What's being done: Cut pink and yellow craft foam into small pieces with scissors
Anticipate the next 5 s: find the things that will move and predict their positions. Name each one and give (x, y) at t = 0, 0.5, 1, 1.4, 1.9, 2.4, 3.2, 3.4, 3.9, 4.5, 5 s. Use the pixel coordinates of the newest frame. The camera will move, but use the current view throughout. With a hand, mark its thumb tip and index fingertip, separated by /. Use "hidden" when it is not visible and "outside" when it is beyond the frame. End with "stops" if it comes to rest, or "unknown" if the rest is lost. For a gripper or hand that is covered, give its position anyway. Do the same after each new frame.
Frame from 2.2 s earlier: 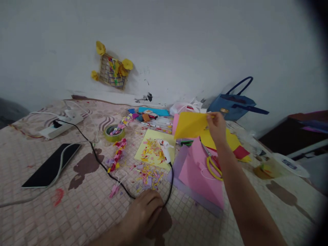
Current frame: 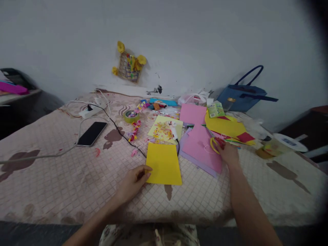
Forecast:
yellow craft foam sheet: (163, 163) (163, 163) (163, 163) (165, 165) (170, 169) (173, 170) (164, 172) (164, 171) (164, 170) (164, 170) (161, 167)
scissors with red and yellow handles: (214, 141) (201, 142) (199, 148) stops
left hand: (151, 173)/(152, 172) (143, 182)/(151, 171) (145, 181)/(150, 171) (152, 184)/(158, 177) (147, 169)/(152, 167) (168, 188)/(170, 186) (151, 189)/(153, 188) (152, 186)/(150, 190) (150, 183)/(147, 189) (151, 187)/(150, 186) (147, 186)/(150, 186)
right hand: (214, 144)/(220, 146) (206, 148)/(209, 144) (201, 156)/(203, 151) (167, 193)/(163, 186) (197, 187)/(192, 182) (184, 184)/(180, 174) (176, 196)/(174, 197) (175, 189)/(175, 193) (174, 185)/(179, 189) (176, 189)/(179, 191) (175, 190)/(173, 189)

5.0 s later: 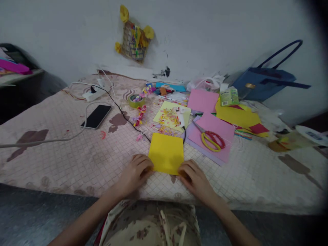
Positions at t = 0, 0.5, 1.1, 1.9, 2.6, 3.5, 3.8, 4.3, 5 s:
left hand: (152, 170)/(154, 170) (156, 168)/(156, 169) (162, 169)/(163, 169) (155, 163)/(152, 163) (153, 160)/(152, 164) (156, 162)/(155, 165) (157, 162)/(157, 164) (154, 163)/(154, 164) (149, 163)/(149, 163)
right hand: (179, 176)/(177, 174) (176, 170)/(178, 172) (172, 170)/(172, 172) (172, 164)/(174, 169) (173, 164)/(175, 169) (173, 165)/(175, 170) (173, 165)/(174, 170) (175, 166)/(178, 171) (180, 168)/(184, 173)

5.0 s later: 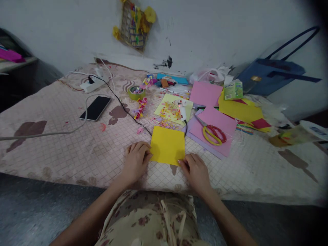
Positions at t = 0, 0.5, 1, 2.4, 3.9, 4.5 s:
yellow craft foam sheet: (168, 145) (168, 145) (168, 145) (168, 145) (166, 146) (166, 134)
left hand: (150, 155)/(150, 155) (147, 156)/(157, 147) (153, 163)/(167, 160) (152, 183)/(153, 162) (153, 155)/(156, 150) (155, 145)/(156, 140)
right hand: (180, 161)/(184, 166) (184, 162)/(184, 161) (189, 168)/(186, 162) (179, 183)/(178, 165) (181, 181)/(178, 165) (210, 134)/(216, 133)

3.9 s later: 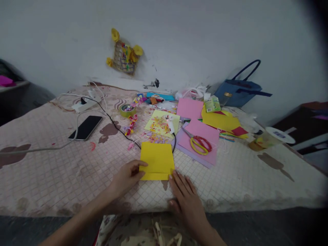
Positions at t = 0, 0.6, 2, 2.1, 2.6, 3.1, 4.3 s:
yellow craft foam sheet: (157, 161) (156, 148) stops
scissors with red and yellow handles: (195, 141) (195, 140) (199, 167) (199, 165) (196, 166) (196, 166) (199, 162)
left hand: (144, 171)/(147, 165) (146, 160)/(147, 155) (159, 158)/(162, 156) (163, 158)/(167, 155) (161, 160)/(164, 157) (159, 162)/(162, 160) (170, 159)/(167, 163)
right hand: (174, 197)/(169, 179) (198, 145)/(203, 143) (197, 174)/(198, 163) (198, 171)/(198, 162) (196, 172)/(196, 162) (196, 171)/(197, 162) (199, 166)/(201, 155)

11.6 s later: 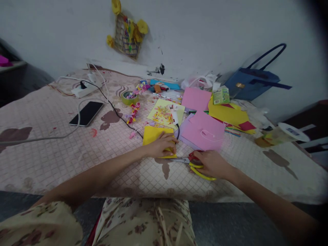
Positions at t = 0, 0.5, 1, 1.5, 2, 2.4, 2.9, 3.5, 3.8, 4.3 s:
scissors with red and yellow handles: (192, 162) (193, 162) (191, 161) (190, 160) (190, 160) (189, 160) (187, 160) stops
left hand: (173, 156)/(174, 155) (162, 155)/(164, 155) stops
right hand: (192, 166)/(195, 160) (192, 166)/(195, 159) (191, 166)/(195, 159) (189, 166)/(192, 158) (190, 165)/(193, 159) (189, 165)/(193, 158) (188, 166)/(190, 158) stops

